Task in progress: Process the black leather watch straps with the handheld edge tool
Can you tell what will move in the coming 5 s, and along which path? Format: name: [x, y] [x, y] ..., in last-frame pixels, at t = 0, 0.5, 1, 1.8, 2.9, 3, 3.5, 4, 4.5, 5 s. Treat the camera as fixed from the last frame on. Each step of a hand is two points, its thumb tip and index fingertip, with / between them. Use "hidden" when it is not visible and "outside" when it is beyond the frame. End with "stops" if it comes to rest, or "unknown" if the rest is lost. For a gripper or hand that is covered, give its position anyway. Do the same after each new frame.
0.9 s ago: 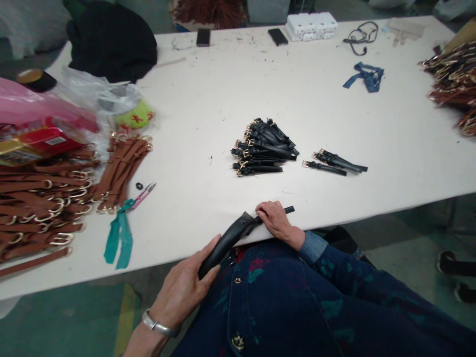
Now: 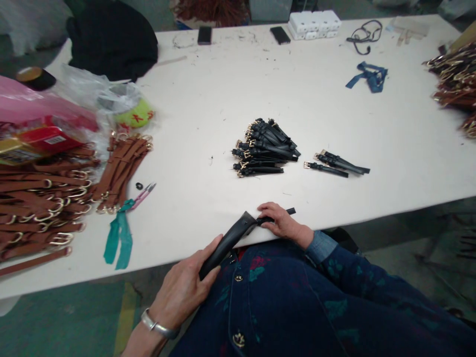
black handheld electric edge trimmer: [225, 245] [227, 244] [223, 249] [229, 246] [226, 243] [227, 240] [222, 244] [223, 233] [232, 235] [236, 223]
left hand: [218, 264]/[219, 234] [218, 265]/[220, 235] [214, 269]/[218, 239] [221, 267]/[221, 239] [218, 265]/[218, 237] [220, 261]/[219, 234] [215, 267]/[212, 239] [221, 254]/[215, 228] [227, 256]/[224, 229] [230, 241]/[228, 215]

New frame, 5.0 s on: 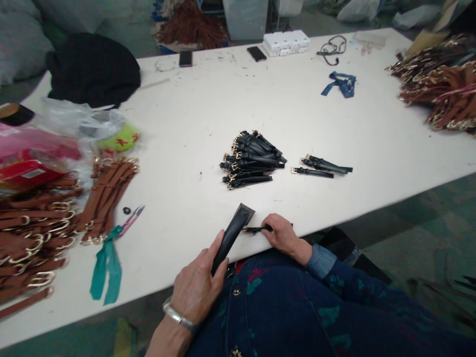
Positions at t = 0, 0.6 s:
black handheld electric edge trimmer: [229, 237] [254, 218]
black leather strap with gold buckle: [267, 228] [291, 223]
left hand: [224, 256]/[220, 230] [249, 235]/[249, 211]
right hand: [264, 230]/[262, 227] [294, 226]/[290, 224]

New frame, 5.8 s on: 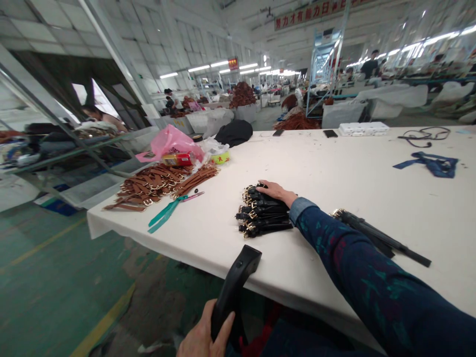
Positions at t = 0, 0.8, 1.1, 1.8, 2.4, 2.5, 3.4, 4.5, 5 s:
black handheld electric edge trimmer: hidden [233, 283] [236, 281] [238, 284] [239, 292] [239, 291] [243, 276] [238, 266] [245, 260]
black leather strap with gold buckle: hidden [266, 230] [266, 232] [283, 255] [291, 254] [288, 255] [293, 258] stops
right hand: [257, 189]/[259, 181] [269, 233]/[270, 230] [276, 235]/[273, 238] [274, 262]/[274, 249] [277, 258]/[277, 253] [275, 259]/[276, 254] [279, 260]/[277, 259] [286, 263]/[281, 257] [286, 263]/[281, 257]

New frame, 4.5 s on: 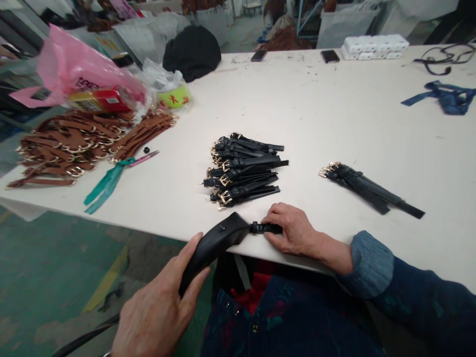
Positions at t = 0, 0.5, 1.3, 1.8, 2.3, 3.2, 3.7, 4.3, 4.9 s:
black handheld electric edge trimmer: [208, 249] [217, 240] [212, 244] [213, 266] [222, 260] [226, 248] [234, 250] [223, 259] [210, 263]
black leather strap with gold buckle: [272, 228] [274, 227] [274, 229] [282, 237] stops
left hand: [202, 266]/[198, 235] [211, 256]/[203, 229] [205, 260]/[199, 232] [198, 288]/[198, 252] [213, 279]/[214, 243] [216, 265]/[214, 232] [223, 268]/[224, 235] [214, 276]/[215, 241] [202, 282]/[200, 247]
right hand: [269, 233]/[263, 226] [269, 233]/[264, 226] [271, 232]/[267, 227] [274, 245]/[269, 247] [276, 246]/[274, 244] [275, 246]/[274, 237] stops

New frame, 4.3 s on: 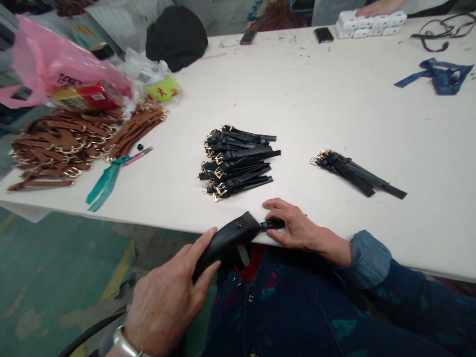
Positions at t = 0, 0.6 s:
black handheld electric edge trimmer: [221, 245] [209, 249]
left hand: [213, 259]/[213, 230] [203, 264]/[200, 236]

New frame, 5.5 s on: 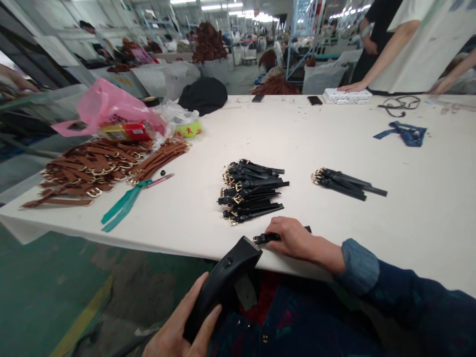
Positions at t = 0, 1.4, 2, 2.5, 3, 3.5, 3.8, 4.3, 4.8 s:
black leather strap with gold buckle: [281, 235] [291, 239] [291, 239] [289, 239] [292, 238] [291, 239] [291, 239] [283, 239] [284, 241]

